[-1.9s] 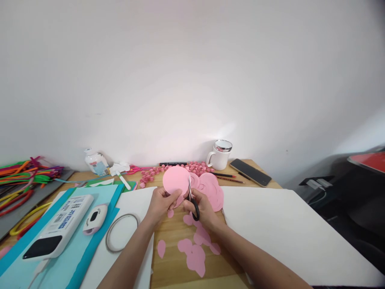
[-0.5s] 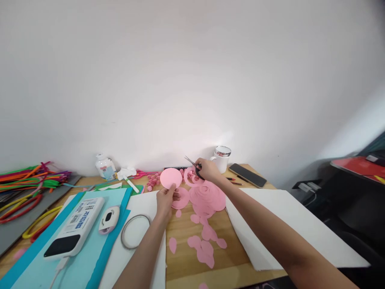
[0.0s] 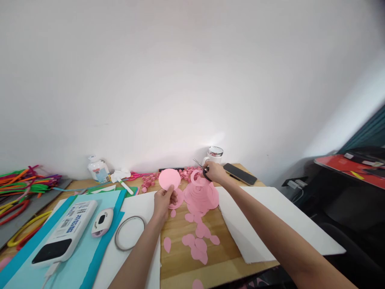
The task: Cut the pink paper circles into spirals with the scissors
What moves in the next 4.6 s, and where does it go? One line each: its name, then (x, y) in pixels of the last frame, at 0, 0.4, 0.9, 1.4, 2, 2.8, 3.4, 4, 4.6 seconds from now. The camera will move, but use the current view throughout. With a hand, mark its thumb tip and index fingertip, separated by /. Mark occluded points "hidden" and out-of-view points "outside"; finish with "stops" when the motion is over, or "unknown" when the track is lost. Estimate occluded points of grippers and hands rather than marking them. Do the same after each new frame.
black-handled scissors: (204, 169) (201, 177) (191, 195) (187, 200) (192, 194) stops
pink paper circle: (170, 179) (175, 179) (163, 181) (167, 180) (177, 183) stops
pink paper spiral: (198, 179) (195, 191) (205, 182) stops
left hand: (176, 185)/(175, 193) (180, 186)/(180, 194) (174, 184)/(176, 192) (177, 182)/(177, 195) (186, 188)/(181, 203) (184, 187)/(181, 201) (184, 188)/(178, 203) stops
right hand: (203, 175)/(204, 170) (191, 177)/(195, 175) (183, 198)/(184, 197) (180, 207)/(182, 206) (184, 198)/(184, 197) (183, 199)/(185, 201) (183, 199)/(185, 198) (183, 199)/(185, 201) (181, 201)/(184, 197)

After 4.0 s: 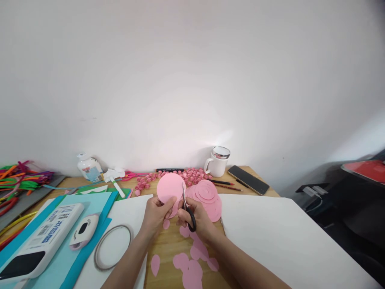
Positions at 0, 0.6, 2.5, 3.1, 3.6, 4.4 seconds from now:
right hand: (176, 213)/(179, 215) (173, 216)/(178, 209) (175, 212)/(177, 201) (174, 213)/(179, 198) unknown

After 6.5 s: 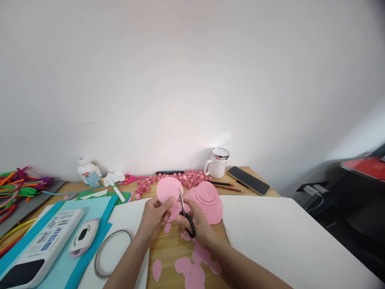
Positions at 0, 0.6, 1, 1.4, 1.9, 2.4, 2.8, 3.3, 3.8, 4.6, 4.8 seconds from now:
left hand: (176, 198)/(168, 211) (178, 203)/(167, 213) (177, 203)/(168, 211) (176, 200)/(168, 210) (178, 202)/(170, 210) (175, 200)/(169, 208) (173, 195)/(169, 202) (178, 202)/(169, 213) stops

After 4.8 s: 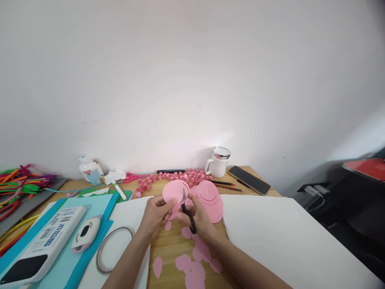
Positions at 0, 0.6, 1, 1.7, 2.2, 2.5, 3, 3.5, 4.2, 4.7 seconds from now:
right hand: (175, 217)/(181, 198) (176, 216)/(178, 205) (177, 216)/(178, 206) (174, 219)/(181, 214) (175, 217)/(175, 210) (175, 217)/(174, 209) (174, 220)/(182, 214) (177, 218)/(178, 210) (175, 220)/(176, 217) (175, 220)/(180, 205)

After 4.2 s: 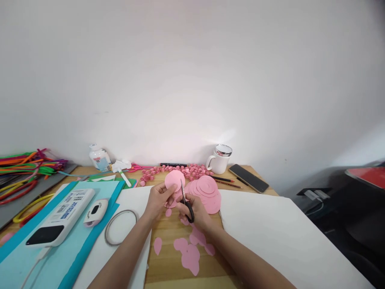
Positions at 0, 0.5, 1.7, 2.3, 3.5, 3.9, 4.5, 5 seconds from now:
right hand: (175, 206)/(176, 204) (176, 206)/(180, 194) (175, 206)/(179, 193) (176, 205)/(181, 192) (175, 205)/(177, 193) (175, 208)/(179, 192) (177, 205)/(179, 193) (175, 207)/(176, 196)

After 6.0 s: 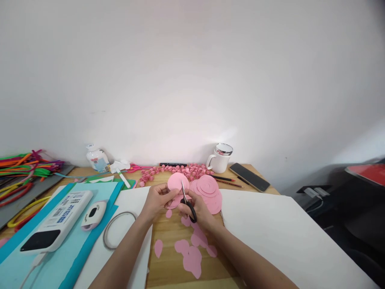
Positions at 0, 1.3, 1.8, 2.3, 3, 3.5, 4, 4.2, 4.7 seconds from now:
left hand: (180, 189)/(177, 195) (182, 189)/(174, 199) (181, 189)/(174, 198) (177, 186)/(173, 193) (181, 190)/(175, 199) (181, 189)/(175, 199) (177, 186)/(173, 194) (173, 183)/(170, 189) (180, 188)/(175, 200)
right hand: (176, 207)/(177, 197) (175, 209)/(178, 201) (176, 208)/(177, 203) (177, 206)/(182, 207) (175, 210)/(177, 204) (176, 209)/(178, 204) (176, 207)/(180, 207) (176, 207)/(182, 209) (175, 211)/(178, 207)

